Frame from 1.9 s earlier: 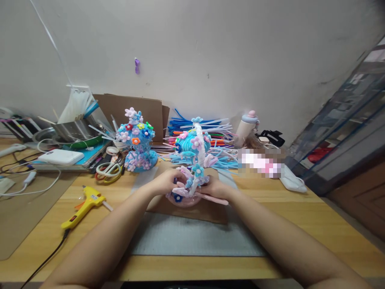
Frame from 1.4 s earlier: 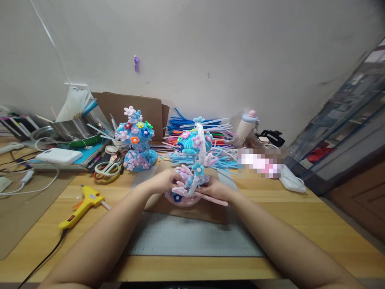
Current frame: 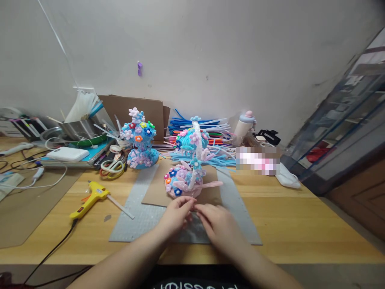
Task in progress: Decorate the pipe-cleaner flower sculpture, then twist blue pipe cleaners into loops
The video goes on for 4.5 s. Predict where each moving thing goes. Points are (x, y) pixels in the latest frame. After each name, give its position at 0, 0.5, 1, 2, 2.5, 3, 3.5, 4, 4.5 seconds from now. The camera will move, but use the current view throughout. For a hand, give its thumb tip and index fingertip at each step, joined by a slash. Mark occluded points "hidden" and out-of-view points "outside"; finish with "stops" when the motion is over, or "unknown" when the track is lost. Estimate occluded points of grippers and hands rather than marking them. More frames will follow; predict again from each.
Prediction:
left hand: (196, 201)/(195, 202) (190, 205)/(187, 206) (179, 203)/(182, 201) (176, 195)/(177, 196) (182, 173)/(183, 174) (175, 177)/(177, 177) (179, 179)/(179, 180) (183, 181)/(183, 179) (179, 177)/(180, 177)
right hand: (200, 215)/(193, 211) (191, 215)/(189, 217) (193, 215)/(188, 212) (193, 208)/(188, 192) (193, 209)/(189, 188) (193, 207)/(192, 189) stops

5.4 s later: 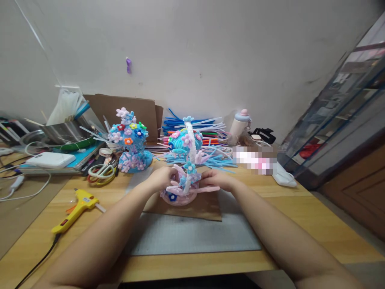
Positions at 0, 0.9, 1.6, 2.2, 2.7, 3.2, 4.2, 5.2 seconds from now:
left hand: (177, 186)/(178, 182) (179, 186)/(178, 183) (175, 186)/(177, 186) (172, 180)/(173, 180) (193, 226)/(203, 217) (195, 217)/(205, 204) (190, 204)/(189, 212) (180, 207)/(176, 212)
right hand: (201, 183)/(197, 183) (192, 189)/(189, 188) (190, 190)/(188, 189) (197, 192)/(193, 190) (194, 190)/(192, 191) (200, 200)/(193, 195) (187, 221)/(184, 222) (192, 217)/(184, 201)

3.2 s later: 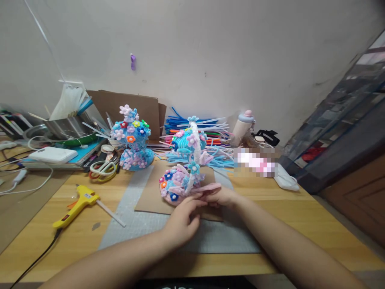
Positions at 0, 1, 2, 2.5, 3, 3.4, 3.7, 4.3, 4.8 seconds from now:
left hand: (195, 217)/(206, 205) (190, 204)/(189, 212) (181, 207)/(176, 211) (178, 208)/(182, 204) (177, 207)/(182, 204) (185, 215)/(183, 215) (176, 221)/(175, 217) (171, 211)/(172, 208) (185, 203)/(187, 208)
right hand: (200, 200)/(194, 195) (187, 221)/(184, 222) (192, 218)/(185, 200) (193, 217)/(185, 201) (195, 209)/(192, 205) (188, 203)/(186, 206) (188, 203)/(185, 205) (186, 204)/(184, 205) (180, 206)/(185, 213)

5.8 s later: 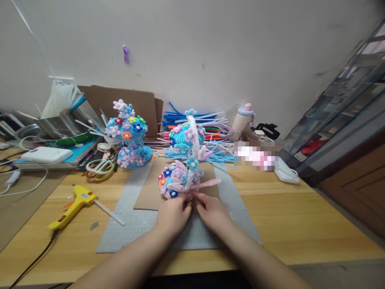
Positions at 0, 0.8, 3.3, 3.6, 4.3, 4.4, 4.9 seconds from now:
pale green-handled scissors: (102, 165) (102, 165) (144, 218) (208, 217) (214, 226) (211, 229) (207, 224)
left hand: (189, 203)/(190, 203) (179, 201)/(181, 203) (175, 222)/(176, 209) unknown
right hand: (198, 202)/(191, 193) (221, 196)/(217, 198) (151, 245)/(144, 208) (197, 249)/(192, 209) (208, 231)/(214, 237) (204, 233)/(212, 239) (199, 226)/(207, 235)

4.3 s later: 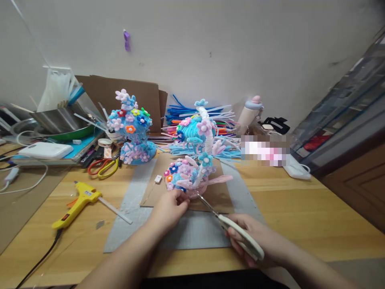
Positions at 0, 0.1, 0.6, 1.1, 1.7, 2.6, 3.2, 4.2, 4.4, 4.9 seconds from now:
pale green-handled scissors: (230, 226) (227, 229) (221, 224) (218, 224) (218, 223) (238, 207) (249, 199) stops
left hand: (186, 201)/(187, 204) (186, 200)/(187, 204) (187, 199)/(186, 203) (187, 199)/(188, 196) (187, 199)/(191, 195) (187, 199)/(191, 196) (187, 199)/(189, 198) (186, 200)/(189, 198) (188, 202)/(191, 198) (188, 202)/(194, 194)
right hand: (225, 230)/(229, 236) (219, 232)/(226, 238) (213, 225)/(220, 234) (211, 225)/(219, 234) (210, 224)/(217, 233) unknown

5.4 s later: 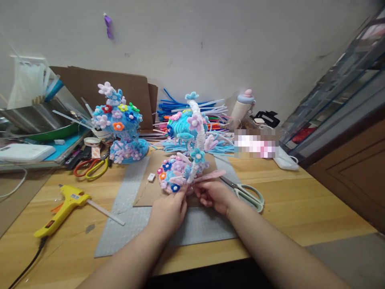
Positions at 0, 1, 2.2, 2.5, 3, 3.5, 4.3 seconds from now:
left hand: (182, 200)/(186, 185) (191, 189)/(188, 190) (186, 189)/(184, 183) (172, 198)/(172, 190) (123, 161)/(121, 157) (152, 182)/(152, 183) (187, 195)/(190, 193)
right hand: (195, 185)/(193, 187) (196, 186)/(194, 189) (195, 188)/(195, 189) (192, 191)/(193, 193) (190, 192)/(192, 194) (189, 192)/(190, 194) (193, 194)/(187, 190)

